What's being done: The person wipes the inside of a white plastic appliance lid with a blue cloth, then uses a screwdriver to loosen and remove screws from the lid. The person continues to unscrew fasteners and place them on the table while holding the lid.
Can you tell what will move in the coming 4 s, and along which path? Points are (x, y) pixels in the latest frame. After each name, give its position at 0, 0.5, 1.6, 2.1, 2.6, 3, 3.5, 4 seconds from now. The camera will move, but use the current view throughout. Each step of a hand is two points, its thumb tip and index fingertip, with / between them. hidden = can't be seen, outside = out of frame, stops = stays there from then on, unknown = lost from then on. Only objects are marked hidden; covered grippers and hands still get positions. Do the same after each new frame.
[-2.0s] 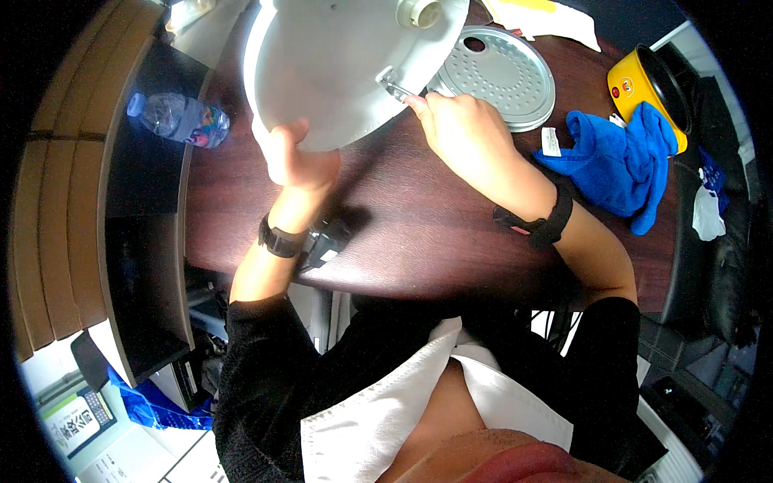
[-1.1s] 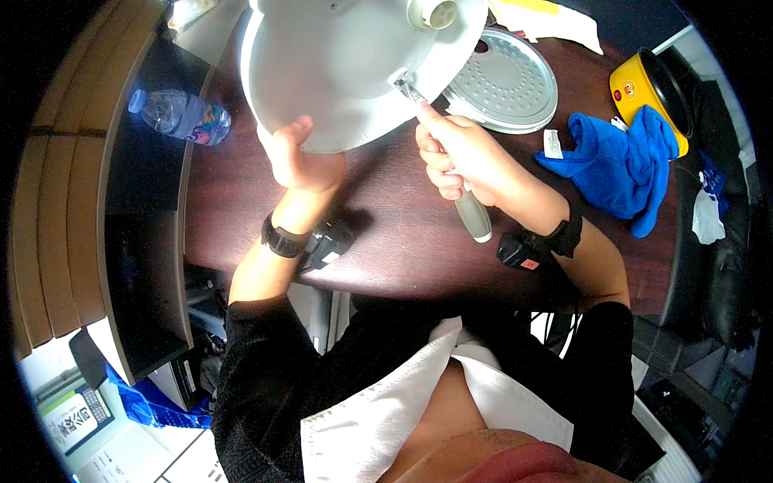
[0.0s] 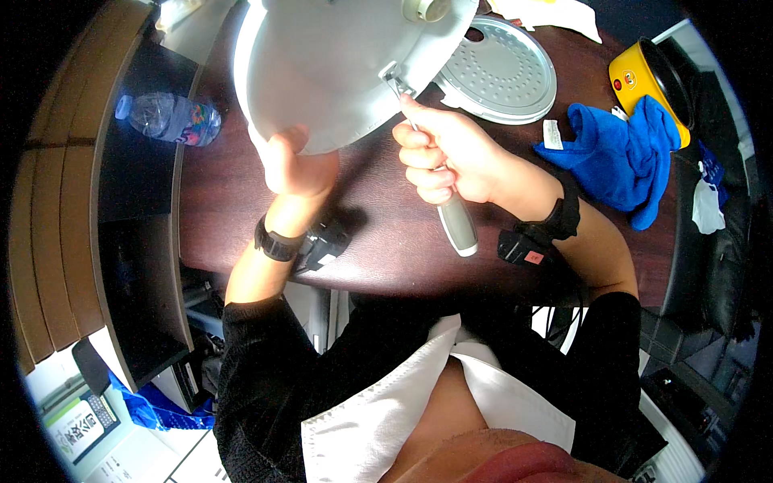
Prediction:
gray-handled screwdriver: (446, 193) (449, 190) (460, 182) (398, 87) (456, 176) (531, 135) (463, 172) (455, 176)
left hand: (292, 130)/(285, 67) (291, 131)/(292, 71) (293, 125)/(284, 67) (305, 134)/(283, 74) (285, 126)/(276, 68) (306, 125)/(300, 80) (285, 115)/(276, 68) (281, 114)/(271, 67)
right hand: (405, 98)/(426, 142) (402, 94)/(428, 138) (407, 97)/(430, 141) (404, 96)/(438, 121) (402, 95)/(426, 140) (409, 98)/(443, 111) (410, 91)/(433, 137) (406, 98)/(427, 143)

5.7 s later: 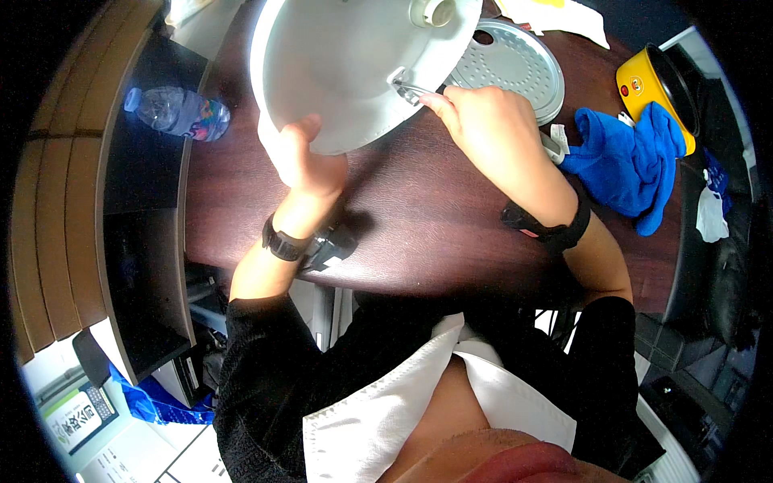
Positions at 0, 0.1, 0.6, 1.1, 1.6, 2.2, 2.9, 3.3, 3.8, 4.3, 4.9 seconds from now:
white plastic appliance lid: (358, 58) (351, 56) (348, 55) (351, 55) (365, 60) (348, 56) (357, 58) (376, 62) stops
gray-handled screwdriver: (543, 142) (418, 86) (473, 177) (467, 177) (545, 144) (477, 173) (443, 89) (420, 95) (421, 96) (416, 98) (415, 98)
left hand: (298, 116)/(305, 77) (295, 117)/(289, 70) (289, 112)/(280, 63) (305, 126)/(298, 70) (311, 117)/(313, 77) (293, 113)/(284, 67) (301, 111)/(291, 63) (316, 119)/(305, 72) stops
right hand: (427, 101)/(458, 117) (426, 100)/(449, 124) (422, 96)/(443, 145) (416, 95)/(437, 142) (428, 104)/(459, 119) (420, 96)/(445, 146) (416, 100)/(438, 106) (416, 98)/(428, 93) stops

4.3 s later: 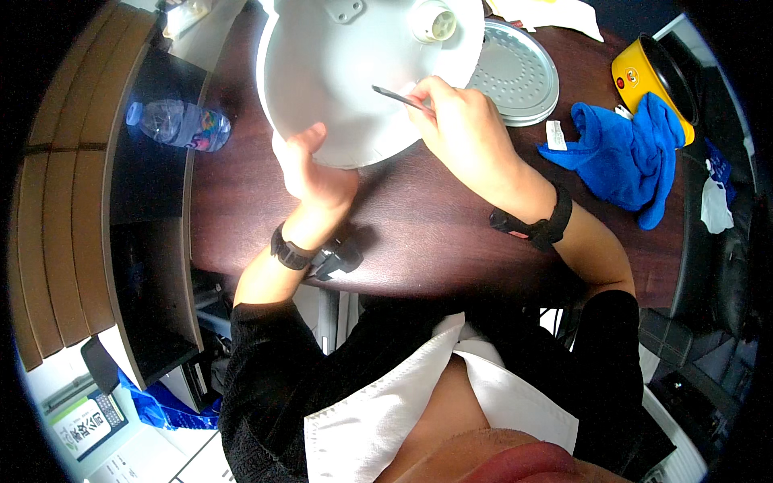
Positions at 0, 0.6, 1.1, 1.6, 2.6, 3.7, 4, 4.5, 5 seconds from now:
white plastic appliance lid: (367, 70) (369, 70) (371, 70) (371, 68) (343, 56) (235, 61) (233, 67) (299, 51) (417, 55)
gray-handled screwdriver: (408, 101) (407, 102) (408, 105) (408, 103) (583, 143) (454, 101) (445, 104) (573, 138) (581, 131)
small metal screw: hidden hidden hidden hidden (560, 100) (409, 68) (381, 67) hidden hidden
left hand: (310, 127)/(299, 81) (312, 128)/(302, 80) (309, 124)/(300, 80) (313, 124)/(301, 79) (273, 93)/(279, 71) (170, 118)/(175, 83) (170, 118)/(175, 83) (212, 101)/(221, 68) (308, 78)/(335, 52)
right hand: (414, 110)/(424, 101) (413, 109)/(420, 98) (414, 111)/(421, 97) (411, 114)/(423, 97) (564, 99)/(582, 116) (410, 66)/(415, 75) (409, 68)/(410, 76) (562, 112)/(551, 100) (572, 69)/(556, 61)

